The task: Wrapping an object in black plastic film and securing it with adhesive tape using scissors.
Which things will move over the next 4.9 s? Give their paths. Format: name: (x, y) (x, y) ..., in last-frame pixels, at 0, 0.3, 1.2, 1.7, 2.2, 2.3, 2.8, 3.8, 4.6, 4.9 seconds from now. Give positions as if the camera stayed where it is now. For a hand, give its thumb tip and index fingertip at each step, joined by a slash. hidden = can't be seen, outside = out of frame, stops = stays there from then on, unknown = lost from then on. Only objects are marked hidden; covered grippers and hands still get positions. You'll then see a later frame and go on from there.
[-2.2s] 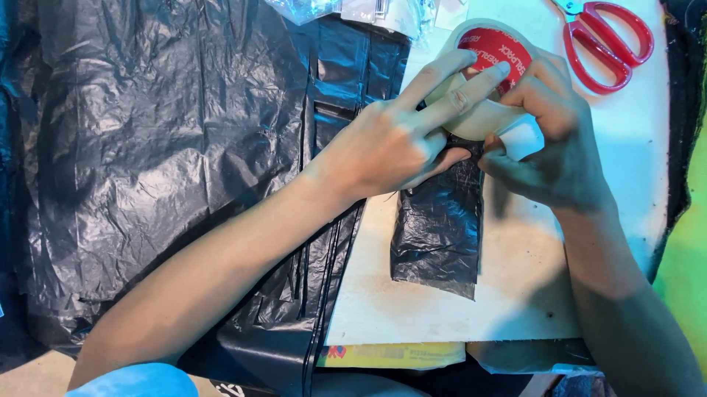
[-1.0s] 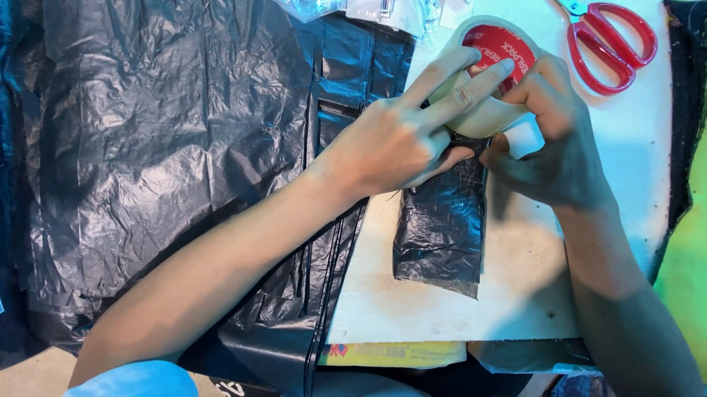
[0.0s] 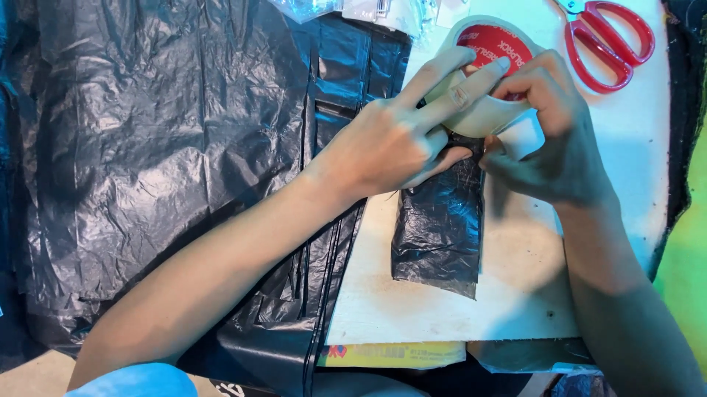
roll of clear tape with red core: (483, 72) (481, 59) (464, 60) stops
right hand: (477, 140)/(496, 94) (496, 118)/(551, 43) (495, 109)/(501, 107) (501, 119)/(505, 111) (491, 107)/(513, 95) (498, 105)/(509, 96) (504, 101)/(510, 99) (489, 104)/(519, 75) (528, 75)/(532, 77) (543, 113)/(546, 57)

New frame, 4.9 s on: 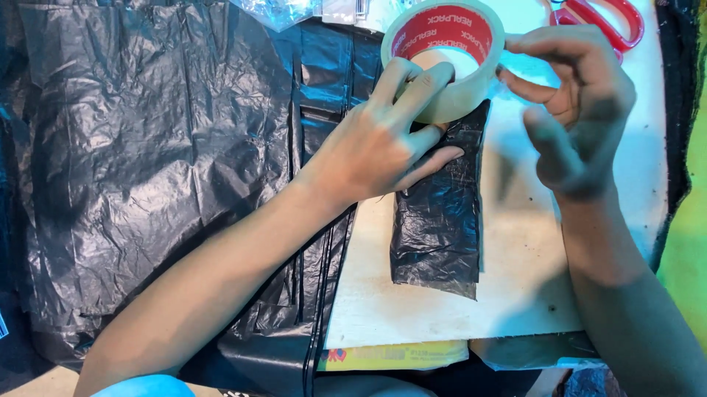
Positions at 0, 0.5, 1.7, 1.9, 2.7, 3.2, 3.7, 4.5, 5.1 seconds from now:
right hand: (524, 106)/(525, 49) (487, 83)/(514, 57) (500, 80)/(498, 65) (501, 84)/(499, 60) (501, 95)/(490, 54) (487, 101)/(484, 60) (517, 79)/(531, 30) (500, 82)/(511, 78) (502, 74)/(508, 75)

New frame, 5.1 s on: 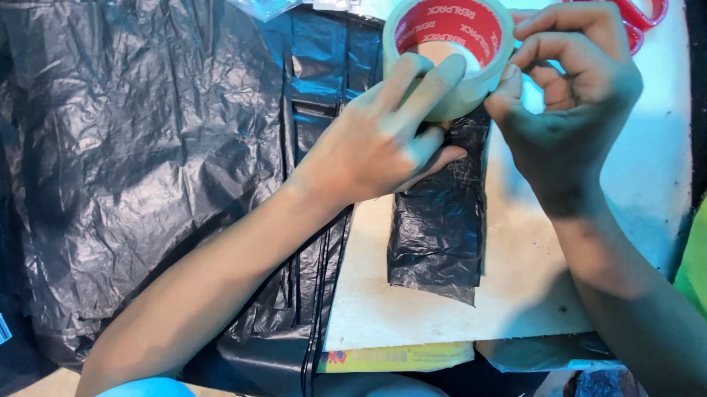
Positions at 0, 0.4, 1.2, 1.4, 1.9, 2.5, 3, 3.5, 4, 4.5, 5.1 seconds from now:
right hand: (507, 59)/(513, 60) (525, 65)/(524, 42) (498, 66)/(508, 53) (499, 67)/(507, 55) (527, 56)/(521, 44) (503, 60)/(525, 40) (496, 79)/(517, 56) (510, 69)/(518, 59) (492, 82)/(517, 54) (481, 99)/(519, 54) (480, 92)/(518, 52)

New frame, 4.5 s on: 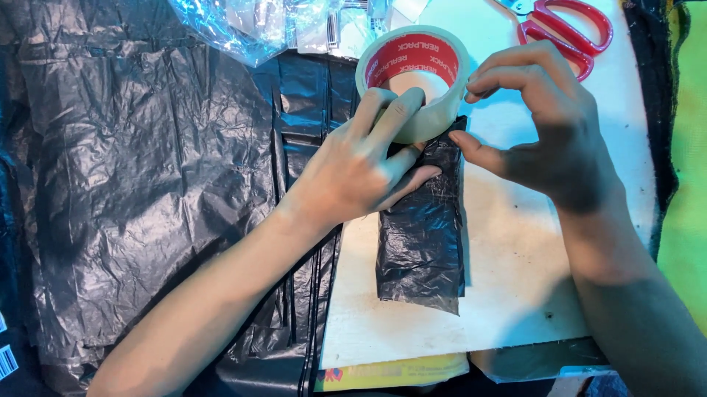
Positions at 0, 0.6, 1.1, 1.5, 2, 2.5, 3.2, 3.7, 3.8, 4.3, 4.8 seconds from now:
right hand: (450, 125)/(477, 86) (450, 119)/(477, 84) (454, 114)/(475, 85) (455, 114)/(473, 88) (467, 120)/(498, 101) (453, 128)/(471, 106) (456, 117)/(467, 112) (466, 110)/(476, 108) (468, 110)/(476, 107) (454, 132)/(476, 92) (469, 97)/(481, 90)

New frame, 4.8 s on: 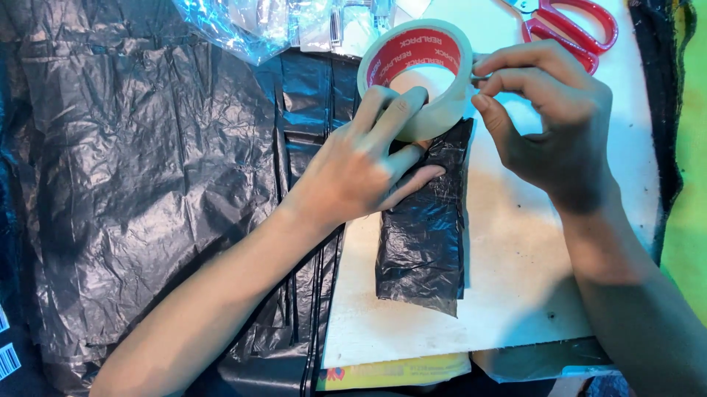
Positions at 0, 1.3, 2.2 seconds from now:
right hand: (473, 96)/(485, 89) (485, 83)/(503, 71) (465, 111)/(484, 90)

